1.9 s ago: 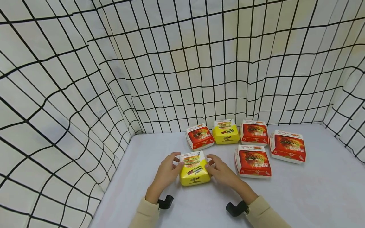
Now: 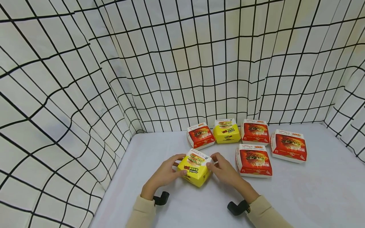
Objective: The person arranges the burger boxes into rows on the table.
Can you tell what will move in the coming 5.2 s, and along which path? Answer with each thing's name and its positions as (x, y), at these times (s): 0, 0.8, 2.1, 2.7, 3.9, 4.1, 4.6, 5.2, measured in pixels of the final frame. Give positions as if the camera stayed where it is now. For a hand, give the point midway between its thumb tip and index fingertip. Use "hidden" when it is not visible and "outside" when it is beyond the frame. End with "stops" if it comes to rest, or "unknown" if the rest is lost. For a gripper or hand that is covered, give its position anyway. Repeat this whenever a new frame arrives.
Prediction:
left hand: (180, 162) (176, 158) (179, 158) (181, 159) (178, 158) (178, 158) (176, 156) (175, 154)

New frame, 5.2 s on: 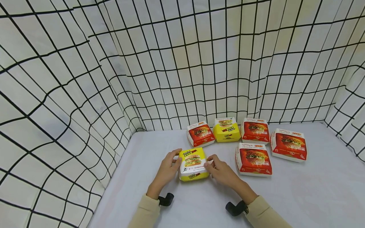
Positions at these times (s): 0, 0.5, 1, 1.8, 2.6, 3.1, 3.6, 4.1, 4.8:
left hand: (175, 153) (174, 152) (175, 153) (172, 151) (176, 135) (181, 126) (186, 129) (183, 130) (181, 130)
right hand: (198, 162) (197, 162) (196, 163) (197, 162) (194, 141) (201, 131) (201, 134) (198, 139) (199, 133)

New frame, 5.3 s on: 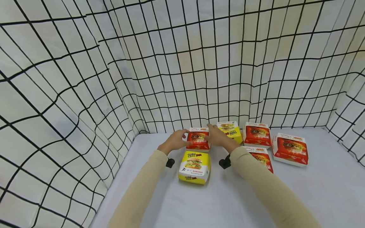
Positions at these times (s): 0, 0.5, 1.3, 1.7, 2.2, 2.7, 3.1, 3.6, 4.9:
right hand: (199, 130) (196, 134) (196, 138) (196, 138) (198, 135) (198, 137) (198, 138) (198, 140) (194, 136)

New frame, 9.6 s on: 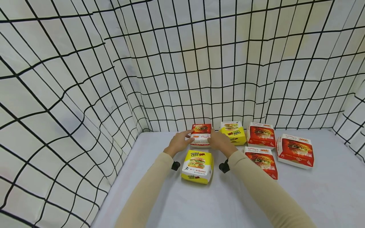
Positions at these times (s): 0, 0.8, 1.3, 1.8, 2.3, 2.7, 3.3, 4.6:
left hand: (188, 134) (184, 150) (182, 155) (182, 153) (183, 153) (184, 154) (181, 145) (222, 129)
right hand: (203, 135) (205, 154) (201, 161) (199, 158) (201, 157) (202, 157) (210, 147) (228, 122)

